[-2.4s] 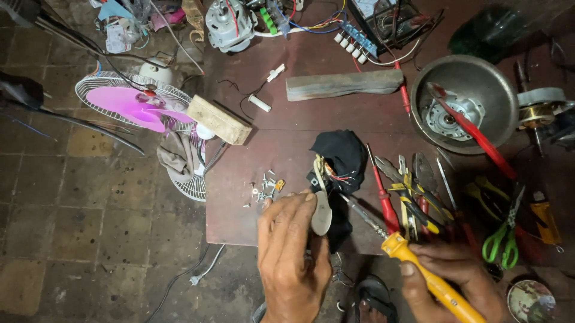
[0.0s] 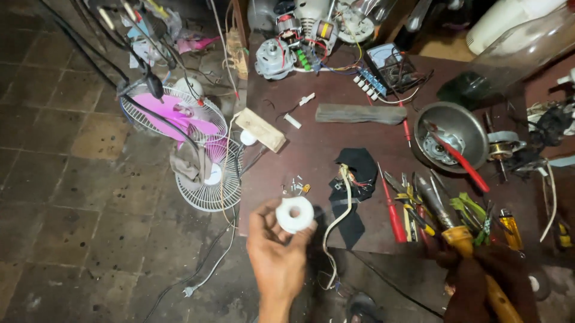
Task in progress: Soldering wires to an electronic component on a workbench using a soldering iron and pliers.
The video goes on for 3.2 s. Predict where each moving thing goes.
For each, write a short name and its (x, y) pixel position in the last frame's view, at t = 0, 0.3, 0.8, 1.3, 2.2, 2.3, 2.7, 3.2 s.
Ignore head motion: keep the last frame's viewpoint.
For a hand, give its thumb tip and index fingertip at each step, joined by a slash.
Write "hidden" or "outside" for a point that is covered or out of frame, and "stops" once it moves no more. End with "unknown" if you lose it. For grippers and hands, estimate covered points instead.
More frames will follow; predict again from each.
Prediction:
yellow-handled soldering iron: hidden (445, 241) (501, 231) (508, 238) (495, 239) (493, 239) (489, 238) (482, 240)
left hand: (316, 224)/(283, 203) (313, 213)/(283, 192) (294, 198)/(303, 189) (317, 192)/(335, 155) (338, 206)/(344, 157) (342, 206)/(343, 157) (341, 205)/(348, 158) (347, 201)/(348, 162)

